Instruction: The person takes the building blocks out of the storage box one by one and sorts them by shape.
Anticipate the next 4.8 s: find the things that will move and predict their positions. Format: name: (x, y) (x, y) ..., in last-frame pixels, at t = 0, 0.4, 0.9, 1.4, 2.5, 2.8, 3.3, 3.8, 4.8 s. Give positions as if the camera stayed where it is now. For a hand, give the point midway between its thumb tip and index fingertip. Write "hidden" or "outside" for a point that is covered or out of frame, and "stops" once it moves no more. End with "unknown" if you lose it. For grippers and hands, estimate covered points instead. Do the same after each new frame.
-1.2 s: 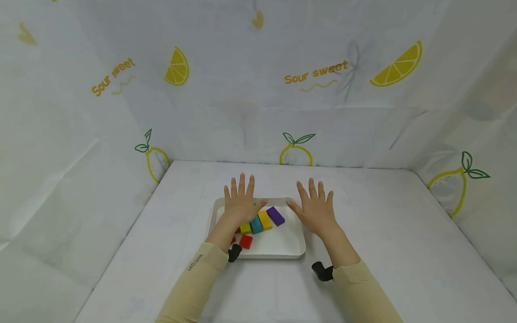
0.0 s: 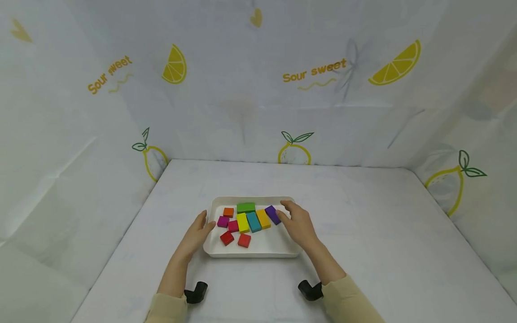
purple rectangular block: (273, 214) (273, 214) (273, 214) (274, 214) (273, 214) (274, 212) (302, 194) (308, 205) (306, 208)
right hand: (285, 207) (285, 210) (284, 211) (283, 213) (281, 217) (282, 214) (310, 198) (317, 208) (314, 212)

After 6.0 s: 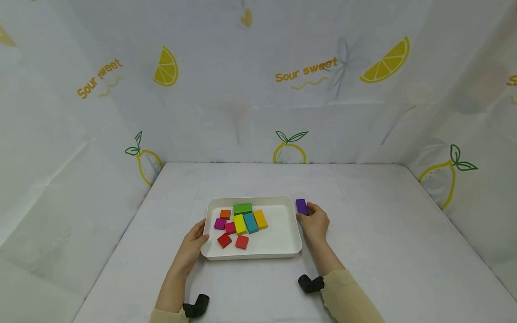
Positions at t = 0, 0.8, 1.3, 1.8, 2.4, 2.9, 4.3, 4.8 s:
orange-yellow rectangular block: (261, 219) (261, 219) (261, 219) (261, 219) (261, 219) (260, 219) (262, 215) (282, 201)
right hand: (310, 210) (289, 195) (266, 214) (265, 215) (264, 217) (264, 218) (266, 214) (287, 200)

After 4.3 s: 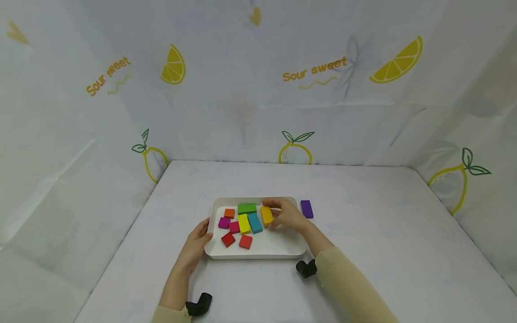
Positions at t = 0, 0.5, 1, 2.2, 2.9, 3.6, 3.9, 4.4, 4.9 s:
orange-yellow rectangular block: (267, 215) (287, 202) (311, 203) (318, 208) stops
right hand: (271, 215) (292, 201) (317, 201) (323, 208) (324, 207) (323, 202) (308, 199) (275, 207) (264, 217)

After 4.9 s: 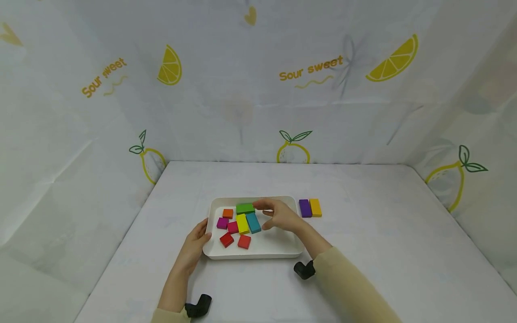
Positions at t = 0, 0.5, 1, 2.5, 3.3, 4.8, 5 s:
teal rectangular block: (254, 223) (254, 223) (254, 223) (253, 225) (254, 225) (325, 199) (328, 204)
right hand: (262, 216) (258, 220) (260, 221) (257, 224) (258, 223) (332, 197) (335, 201)

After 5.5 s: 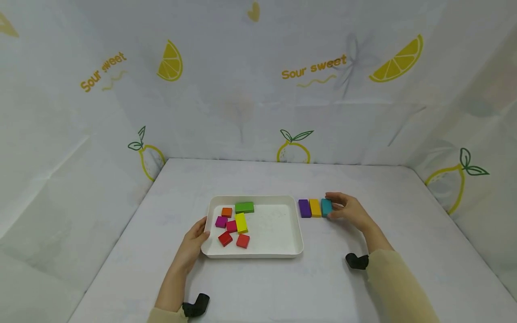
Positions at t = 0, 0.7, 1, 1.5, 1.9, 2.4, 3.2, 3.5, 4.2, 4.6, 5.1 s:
right hand: (333, 206) (332, 206) (332, 206) (333, 205) (325, 198) (282, 202) (249, 216) (248, 218) (248, 220) stops

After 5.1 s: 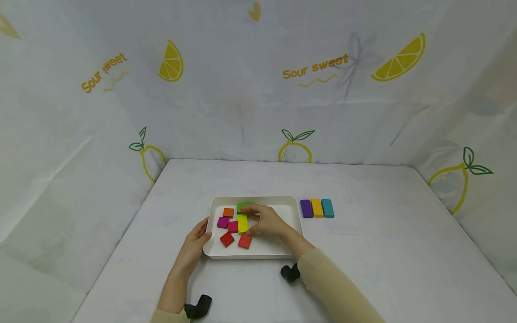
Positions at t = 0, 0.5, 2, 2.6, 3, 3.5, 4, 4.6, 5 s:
bright yellow rectangular block: (242, 223) (243, 223) (313, 197) (342, 205) (343, 209) (341, 208) stops
right hand: (248, 223) (248, 223) (321, 194) (350, 202) (351, 206) (349, 207) stops

